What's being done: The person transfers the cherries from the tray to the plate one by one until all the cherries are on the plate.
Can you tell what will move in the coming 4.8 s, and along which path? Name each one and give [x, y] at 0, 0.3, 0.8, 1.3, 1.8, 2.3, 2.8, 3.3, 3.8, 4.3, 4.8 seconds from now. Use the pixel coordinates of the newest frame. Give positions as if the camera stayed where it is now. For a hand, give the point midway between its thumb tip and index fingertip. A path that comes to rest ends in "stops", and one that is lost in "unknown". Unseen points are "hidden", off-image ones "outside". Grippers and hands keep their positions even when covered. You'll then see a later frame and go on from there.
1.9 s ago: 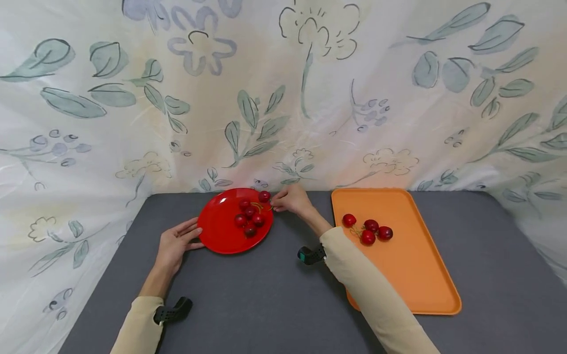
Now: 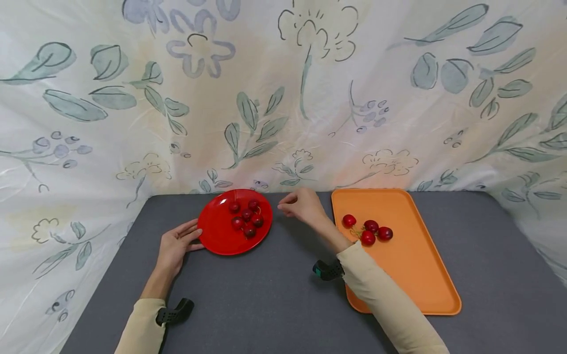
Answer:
red cherry: [349, 221] [349, 221] [349, 221] [349, 221] [349, 221] [348, 220] [343, 207] [310, 197] [273, 201] [257, 208] [257, 210]
right hand: [280, 207] [301, 207] [336, 218] [366, 219] [360, 232] [359, 229] [355, 216] [322, 206] [283, 209] [267, 216] [264, 218]

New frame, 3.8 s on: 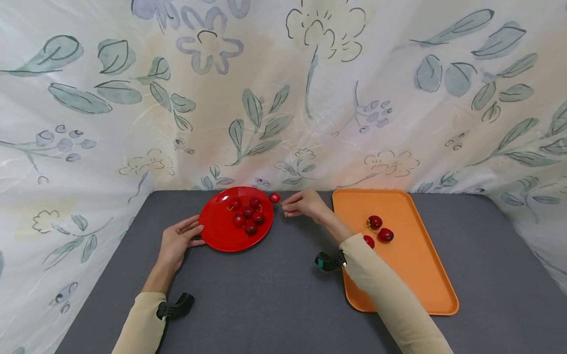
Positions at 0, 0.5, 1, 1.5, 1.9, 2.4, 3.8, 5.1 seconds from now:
red cherry: [275, 199] [259, 206] stops
red cherry: [369, 242] [369, 242] [369, 242] [369, 242] [369, 242] [369, 242] [278, 219] [251, 226]
right hand: [284, 207] [268, 214] [266, 215] [281, 211] [319, 213] [353, 234] [293, 212] [263, 219]

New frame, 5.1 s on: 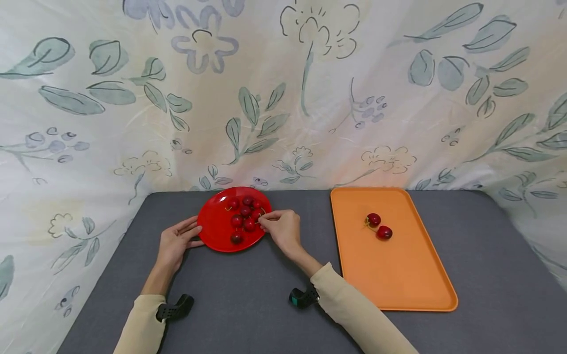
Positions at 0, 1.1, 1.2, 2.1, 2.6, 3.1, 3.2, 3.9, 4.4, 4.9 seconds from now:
red cherry: [250, 225] [244, 214] stops
dark red cherry: [373, 219] [373, 219] [373, 219] [373, 219] [373, 219] [373, 219] [373, 219] [354, 215] [298, 213] [265, 219]
right hand: [261, 219] [268, 213] [274, 207] [371, 215] [365, 222] [360, 222] [360, 223] [358, 219] [312, 217] [278, 222]

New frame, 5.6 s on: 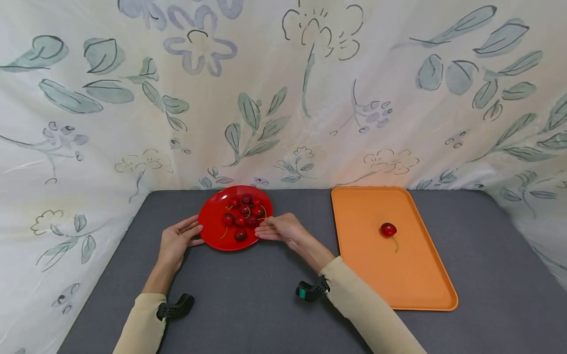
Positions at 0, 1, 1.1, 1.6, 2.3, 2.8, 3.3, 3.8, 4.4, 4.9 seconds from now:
red cherry: [388, 230] [388, 230] [388, 230] [388, 230] [388, 230] [389, 230] [377, 220] [354, 207] [301, 209] [259, 222]
right hand: [262, 223] [297, 217] [313, 209] [400, 209] [399, 246] [394, 244] [387, 228] [365, 217] [311, 219] [271, 229]

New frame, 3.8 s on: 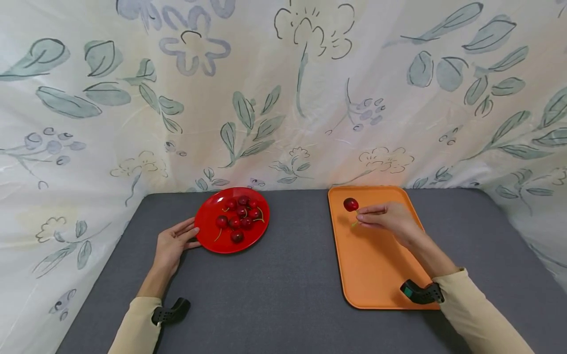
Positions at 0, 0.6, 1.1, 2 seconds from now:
red cherry: [351, 205] [298, 208] [256, 222] [240, 224]
right hand: [362, 215] [309, 219] [269, 229] [248, 231]

